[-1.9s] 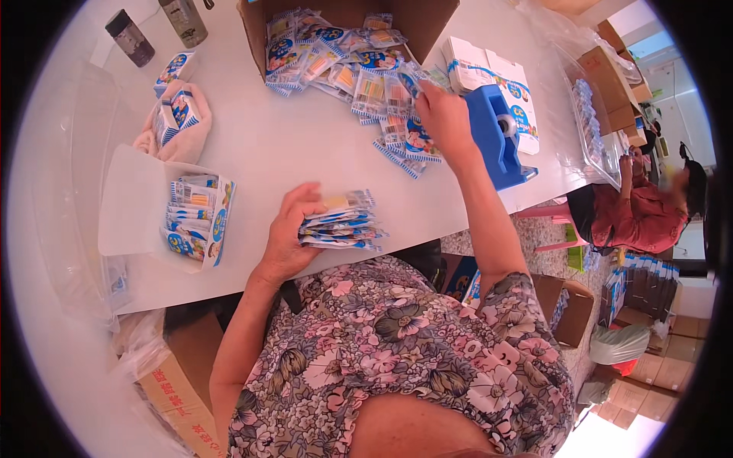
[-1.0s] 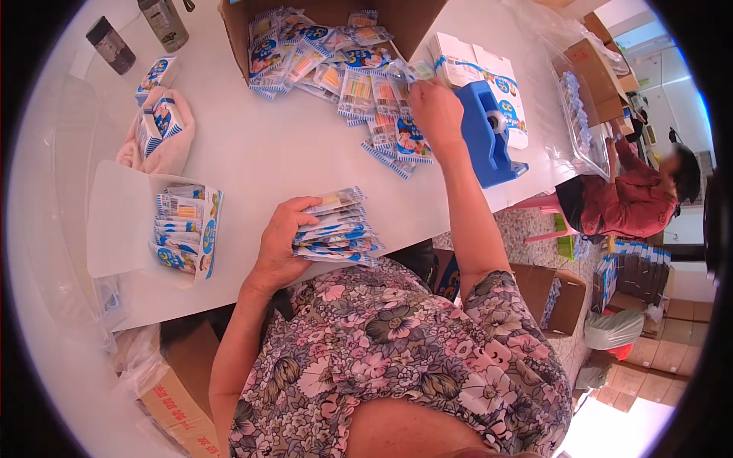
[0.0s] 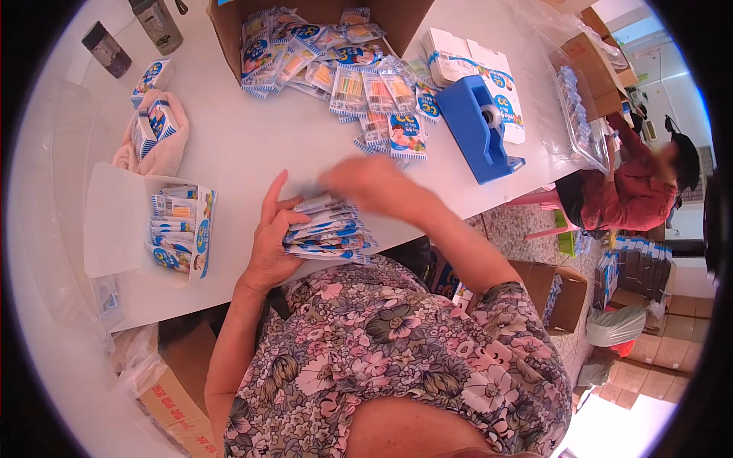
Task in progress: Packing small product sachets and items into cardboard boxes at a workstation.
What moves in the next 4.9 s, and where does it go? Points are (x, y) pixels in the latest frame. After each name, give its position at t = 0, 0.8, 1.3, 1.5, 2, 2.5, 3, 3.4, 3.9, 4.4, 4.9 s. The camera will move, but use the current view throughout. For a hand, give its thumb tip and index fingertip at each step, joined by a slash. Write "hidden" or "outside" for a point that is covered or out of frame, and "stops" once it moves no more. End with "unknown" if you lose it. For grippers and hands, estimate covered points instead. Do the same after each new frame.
stack of blue and white sachets: (328, 230) (316, 227) (324, 191) (327, 199) (163, 219) (158, 255) (163, 250) (160, 249) (167, 241) stops
white and blue product box: (178, 229) (178, 229) (178, 229) (178, 229) (178, 229) (174, 244) (172, 245) (175, 239) (181, 233) (182, 231) (185, 225)
left hand: (319, 241)/(306, 217) (321, 235)/(291, 198) (341, 242)/(265, 156) (359, 235)/(296, 155) (218, 264)/(127, 292) (216, 252)/(133, 263) (229, 274)/(164, 235) (238, 265)/(176, 210) (236, 256)/(194, 200) (227, 256)/(188, 197) (233, 268)/(212, 203)
right hand: (339, 175)/(335, 162) (325, 230)/(314, 200) (334, 231)/(320, 162) (333, 221)/(327, 165) (195, 231)/(176, 165) (174, 256)/(173, 212) (183, 212)/(169, 202) (194, 199)/(197, 200) (204, 237)/(185, 191) (205, 234)/(190, 186) (119, 149)/(123, 176)

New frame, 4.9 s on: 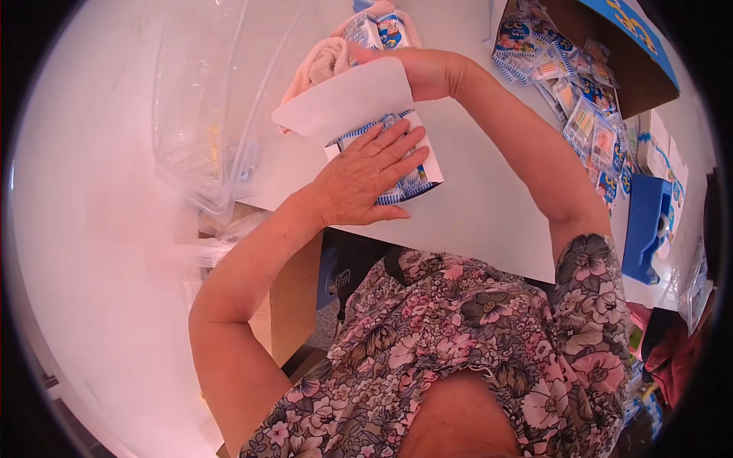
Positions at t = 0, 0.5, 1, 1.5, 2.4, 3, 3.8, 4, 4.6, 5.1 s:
white and blue product box: (381, 149) (392, 163) (435, 146) (437, 140) (441, 128) (432, 119) (467, 139) (465, 139) (491, 139) (509, 139)
left hand: (408, 214)/(424, 146) (383, 237)/(385, 207) (416, 194)/(428, 166) (411, 185)/(420, 160) (418, 178)/(419, 160) (431, 158)/(430, 114) (467, 175)/(473, 131) (467, 175)/(472, 131) (489, 183)/(491, 138) (499, 179)/(502, 140)
right hand: (353, 40)/(333, 66) (391, 193)/(360, 161) (471, 192)/(443, 153) (474, 178)/(451, 145) (479, 171)/(465, 144) (473, 172)/(473, 161) (654, 268)/(648, 267) (650, 285)/(649, 284) (545, 237)/(538, 246) (511, 177)/(510, 198)

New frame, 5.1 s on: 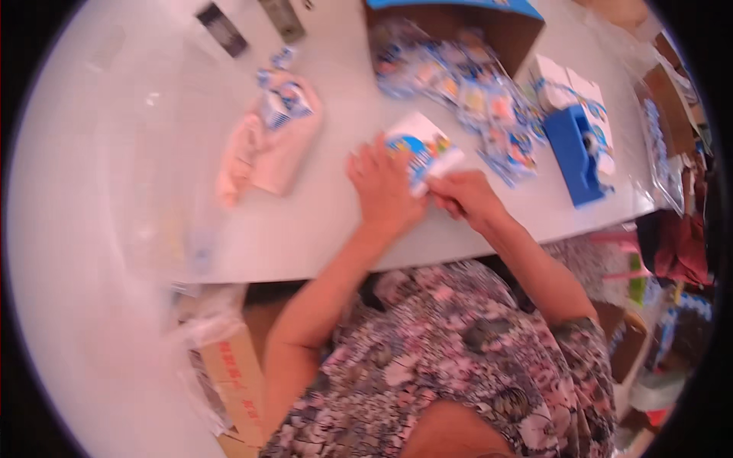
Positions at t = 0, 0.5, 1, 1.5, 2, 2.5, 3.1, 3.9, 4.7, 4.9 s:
white and blue product box: (419, 151) (417, 156) (455, 242) (540, 329) (531, 331) (512, 350) hidden hidden hidden hidden
white and blue product box: (575, 103) (575, 103) (575, 103) (575, 103) (575, 103) (575, 103) (572, 110) (601, 38) (343, 129) (387, 154)
left hand: (421, 187)/(407, 153) (411, 197)/(395, 153) (489, 273)/(522, 226) (495, 246)/(508, 220) (494, 246)/(507, 222) (493, 253)/(509, 229) (497, 255)/(507, 235) (486, 251)/(497, 236) (386, 228)/(347, 176) (396, 217)/(360, 171)
right hand: (428, 180)/(436, 198) (455, 181)/(472, 173) (502, 288)/(524, 218) (538, 337)/(569, 333) (527, 333)/(558, 335) (513, 350)/(531, 343) (588, 133)/(593, 113) (624, 76)/(627, 71) (443, 220)/(445, 218) (438, 200)/(437, 195)

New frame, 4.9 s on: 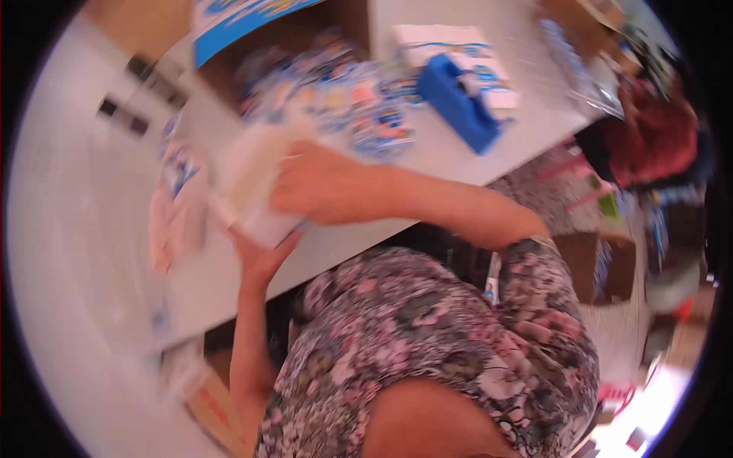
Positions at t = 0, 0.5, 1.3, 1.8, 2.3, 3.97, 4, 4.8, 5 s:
white and blue product box: (261, 183) (288, 202) (292, 207) (263, 193) (314, 198) (321, 227) (318, 229) (244, 219) (248, 214)
left hand: (296, 234)/(250, 206) (318, 253)/(257, 201) (295, 244)/(273, 208) (240, 204)/(209, 180) (290, 200)/(282, 175) (278, 230)/(272, 197) (275, 233)/(267, 197) (291, 274)/(274, 256) (285, 275)/(269, 260)
right hand: (299, 208)/(295, 205) (290, 217)/(300, 214) (308, 211)/(308, 194) (272, 172)/(269, 147) (309, 185)/(293, 160) (332, 226)/(312, 187) (331, 222)/(307, 183) (288, 213)/(286, 212) (281, 226)/(276, 226)

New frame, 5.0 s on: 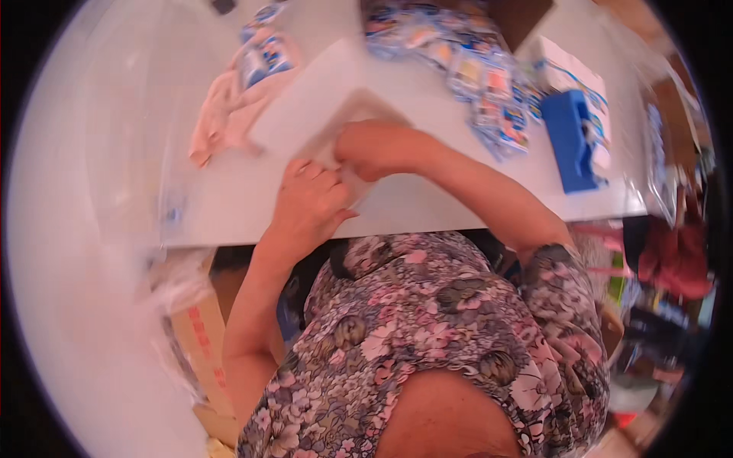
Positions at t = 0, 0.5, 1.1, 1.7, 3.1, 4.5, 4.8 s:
white and blue product box: (338, 137) (289, 128) stops
left hand: (346, 217)/(339, 197) (345, 201)/(346, 168) (426, 203)/(434, 173) (427, 196)/(435, 177) (427, 197)/(432, 187) (427, 196)/(434, 173) (432, 196)/(434, 171)
right hand: (361, 164)/(353, 161) (489, 138)/(501, 105) (474, 169)/(466, 153) (477, 108)/(473, 93) (456, 160)/(450, 143) (473, 163)/(463, 155) (495, 141)/(489, 130)

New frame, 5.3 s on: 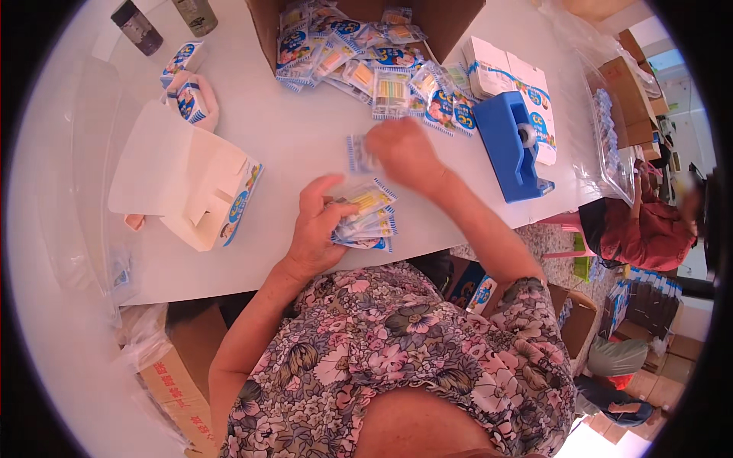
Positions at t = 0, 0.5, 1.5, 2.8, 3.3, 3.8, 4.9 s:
stack of blue and white sachets: (364, 215) (369, 221) (371, 224) stops
right hand: (386, 149)/(377, 139) (378, 170)/(385, 158) (404, 150)/(424, 135) (397, 111)/(382, 105) (431, 107)/(433, 95) (403, 159)/(393, 155) (376, 153)/(377, 142)

